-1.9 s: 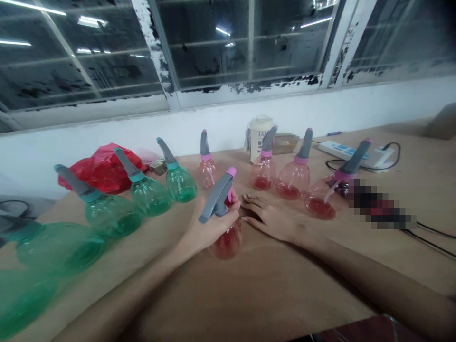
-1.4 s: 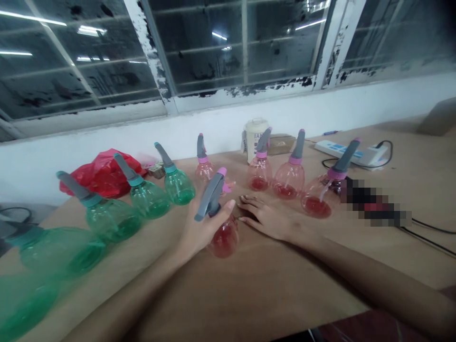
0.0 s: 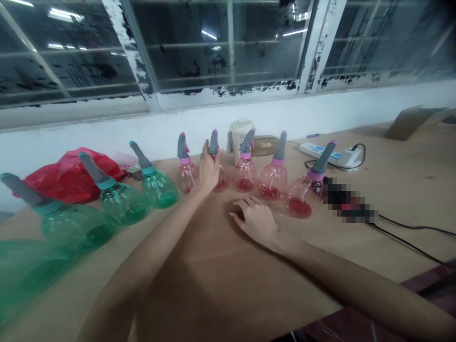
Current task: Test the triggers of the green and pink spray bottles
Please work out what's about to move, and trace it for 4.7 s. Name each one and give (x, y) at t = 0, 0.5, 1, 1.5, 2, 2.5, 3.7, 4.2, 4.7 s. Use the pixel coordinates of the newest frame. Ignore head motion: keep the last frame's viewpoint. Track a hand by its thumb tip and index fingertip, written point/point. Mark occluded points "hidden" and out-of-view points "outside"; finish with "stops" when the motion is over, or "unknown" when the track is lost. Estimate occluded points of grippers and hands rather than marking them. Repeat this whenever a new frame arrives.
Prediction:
pink spray bottle with grey head: (244, 170) (244, 170) (247, 167) (235, 193) (213, 226) (214, 226) (212, 231) stops
left hand: (220, 151)/(212, 140) (247, 179)/(246, 168) (256, 162)/(253, 156) (232, 202)/(244, 184) (204, 253)/(203, 223) (229, 200)/(213, 178) (231, 204)/(230, 184) (224, 197)/(226, 192) (224, 198)/(225, 202)
right hand: (235, 213)/(234, 207) (233, 214)/(235, 208) (232, 213)/(227, 215) (240, 215)/(243, 212) (212, 255)/(223, 205) (210, 251)/(219, 216) (234, 211)/(235, 210) (230, 213)/(232, 213) (230, 212)/(233, 215)

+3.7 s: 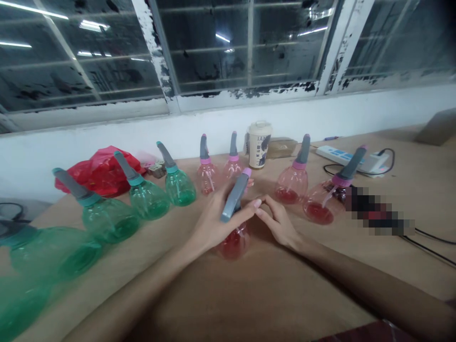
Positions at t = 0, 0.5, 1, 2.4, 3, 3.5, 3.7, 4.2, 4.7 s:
left hand: (258, 203)/(255, 184) (250, 196)/(250, 192) (250, 197)/(250, 201) (252, 200)/(247, 206) (260, 207)/(259, 194) unknown

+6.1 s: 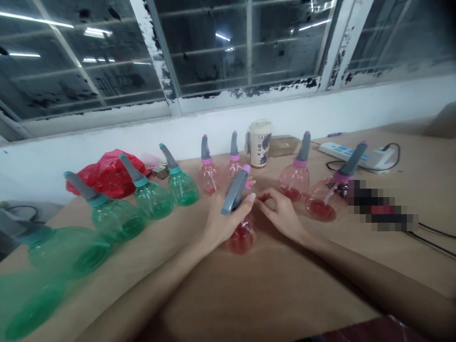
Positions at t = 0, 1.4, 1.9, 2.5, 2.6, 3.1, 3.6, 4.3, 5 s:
pink spray bottle with grey head: (239, 223) (263, 165) (262, 172) stops
pink spray bottle with grey head: (295, 177) (295, 177) (295, 177) (295, 177) (295, 177) (297, 173) (265, 201) (236, 226) (241, 229)
left hand: (253, 195)/(255, 191) (277, 152)/(261, 131) (274, 159)/(270, 151) (255, 135)/(253, 128) (267, 141)/(266, 135) (308, 148)/(299, 138) (274, 176)/(269, 155) (240, 226)/(227, 199) (252, 203)/(254, 194)
right hand: (258, 201)/(259, 202) (259, 201)/(259, 202) (249, 217)/(249, 215) (248, 215)/(248, 213) (248, 215)/(248, 213) (249, 218)/(247, 216) (248, 294)/(253, 287) (226, 266)/(234, 218) (242, 260)/(239, 212)

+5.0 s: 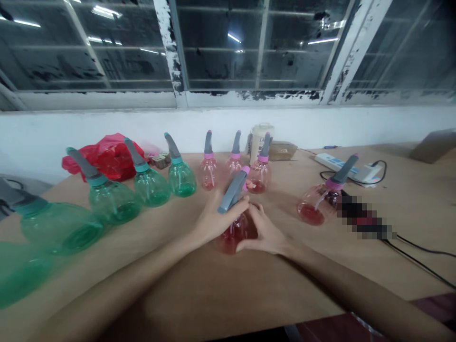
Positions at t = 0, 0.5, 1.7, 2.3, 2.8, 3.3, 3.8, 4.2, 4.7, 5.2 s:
left hand: (249, 198)/(251, 189) (247, 196)/(247, 195) (245, 195)/(245, 190) (244, 196)/(243, 198) (247, 196)/(239, 202) (246, 197)/(243, 202) (244, 197)/(244, 202) (246, 196)/(239, 205) (247, 197)/(248, 190) (247, 197)/(247, 194)
right hand: (233, 251)/(234, 207) (256, 198)/(255, 203) (250, 201)/(251, 206) (249, 202)/(250, 207) (249, 202)/(250, 207) (250, 203)/(250, 208) (249, 203)/(250, 208) (249, 203)/(250, 208) (247, 205)/(249, 209) (242, 216)/(241, 202)

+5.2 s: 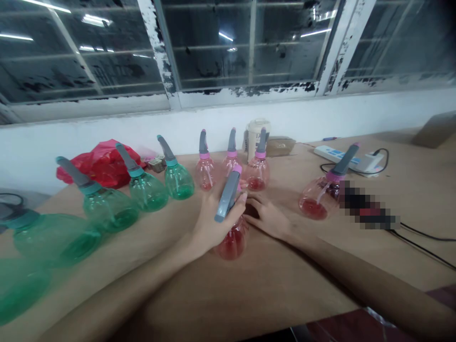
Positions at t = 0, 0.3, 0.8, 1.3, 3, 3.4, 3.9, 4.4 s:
pink spray bottle with grey head: (231, 229) (230, 229) (230, 237) (231, 234) (242, 234) (270, 193) (288, 176) (292, 173)
left hand: (244, 196)/(243, 193) (244, 196)/(240, 199) (245, 202)/(243, 207) (249, 203)/(249, 207) (247, 202)/(247, 195) (279, 171)/(278, 167) (297, 153)/(295, 151) (303, 161)/(289, 137)

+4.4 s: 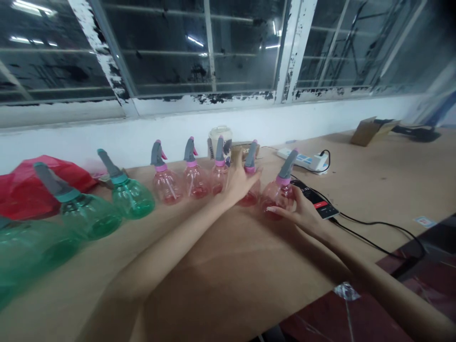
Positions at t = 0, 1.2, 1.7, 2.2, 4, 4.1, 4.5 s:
pink spray bottle with grey head: (249, 183) (235, 190) stops
pink spray bottle with grey head: (279, 194) (153, 287) (156, 284) (150, 284) hidden hidden (156, 271)
left hand: (260, 170)/(246, 148) (172, 246)/(180, 227) (180, 242)/(179, 241) (175, 244)/(174, 245) unknown
right hand: (271, 207)/(281, 187) (187, 277)/(190, 243) (197, 235)/(194, 227) (198, 236)/(194, 224) stops

